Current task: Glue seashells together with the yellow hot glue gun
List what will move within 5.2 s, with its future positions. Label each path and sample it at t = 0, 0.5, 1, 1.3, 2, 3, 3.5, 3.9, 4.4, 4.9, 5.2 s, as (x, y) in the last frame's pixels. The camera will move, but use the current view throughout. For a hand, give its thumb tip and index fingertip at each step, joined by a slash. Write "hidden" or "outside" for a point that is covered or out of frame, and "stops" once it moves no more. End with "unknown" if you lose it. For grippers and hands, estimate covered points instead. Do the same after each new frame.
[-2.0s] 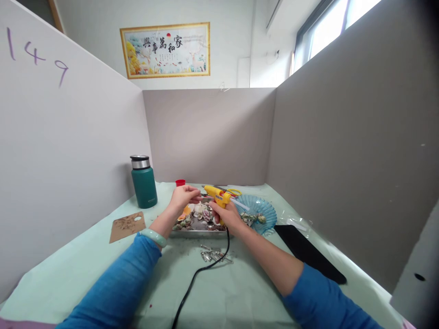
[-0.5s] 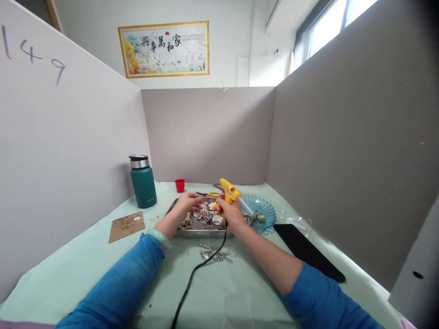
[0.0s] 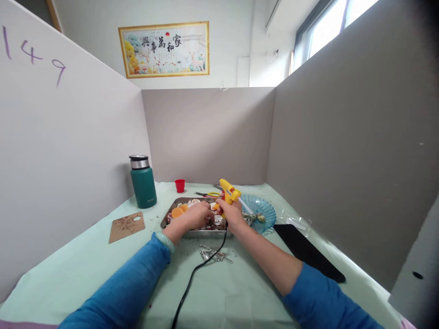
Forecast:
silver metal hair clip: hidden hidden hidden hidden hidden (209, 196) (205, 195) (206, 194) (208, 193) (201, 190) (199, 190)
left hand: (207, 220)/(213, 224) (209, 225)/(213, 228) (210, 205)/(207, 206) (211, 204)/(207, 205) (215, 211)/(213, 206) (210, 200)/(211, 200) (206, 195)/(202, 194) unknown

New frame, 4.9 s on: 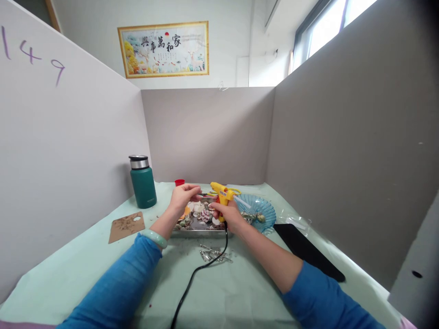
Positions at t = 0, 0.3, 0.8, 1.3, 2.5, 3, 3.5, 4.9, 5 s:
left hand: (203, 188)/(201, 189) (200, 188)/(195, 189) (204, 187)/(200, 188) (195, 186)/(192, 187) (198, 187)/(196, 189) stops
right hand: (210, 204)/(214, 199) (212, 202)/(216, 198) (211, 202)/(216, 197) (210, 202)/(211, 202) (208, 203)/(209, 205) stops

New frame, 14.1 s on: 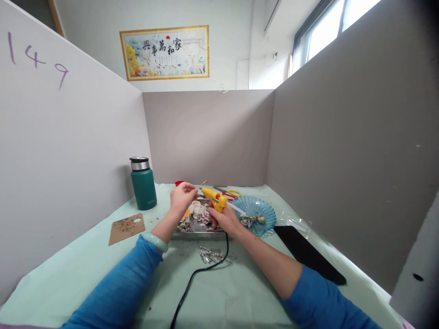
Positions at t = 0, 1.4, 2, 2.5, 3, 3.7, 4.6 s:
yellow hot glue gun: (217, 198) (220, 196) (227, 193) (225, 192) (222, 194) stops
silver metal hair clip: (201, 185) (207, 196) hidden hidden hidden hidden hidden
left hand: (198, 190)/(194, 188) (206, 202)/(205, 198) (207, 219)/(205, 217) (208, 202)/(213, 200) (209, 202)/(216, 202) (216, 203)/(215, 207) (212, 200)/(211, 202)
right hand: (209, 209)/(209, 208) (216, 207)/(214, 202) (219, 204)/(220, 199) (217, 202)/(219, 197) (219, 203)/(219, 202) stops

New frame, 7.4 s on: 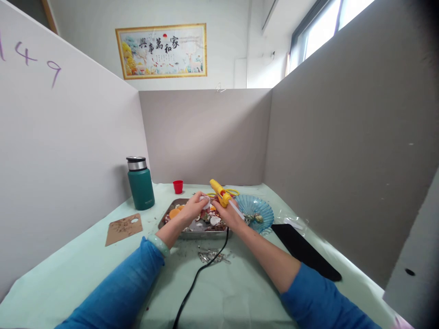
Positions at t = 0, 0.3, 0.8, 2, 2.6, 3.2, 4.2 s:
left hand: (210, 199)/(207, 201) (210, 199)/(207, 201) (211, 199)/(208, 201) (211, 197)/(210, 198) (212, 201)/(209, 199) (213, 198)/(209, 198) (205, 189)/(207, 195)

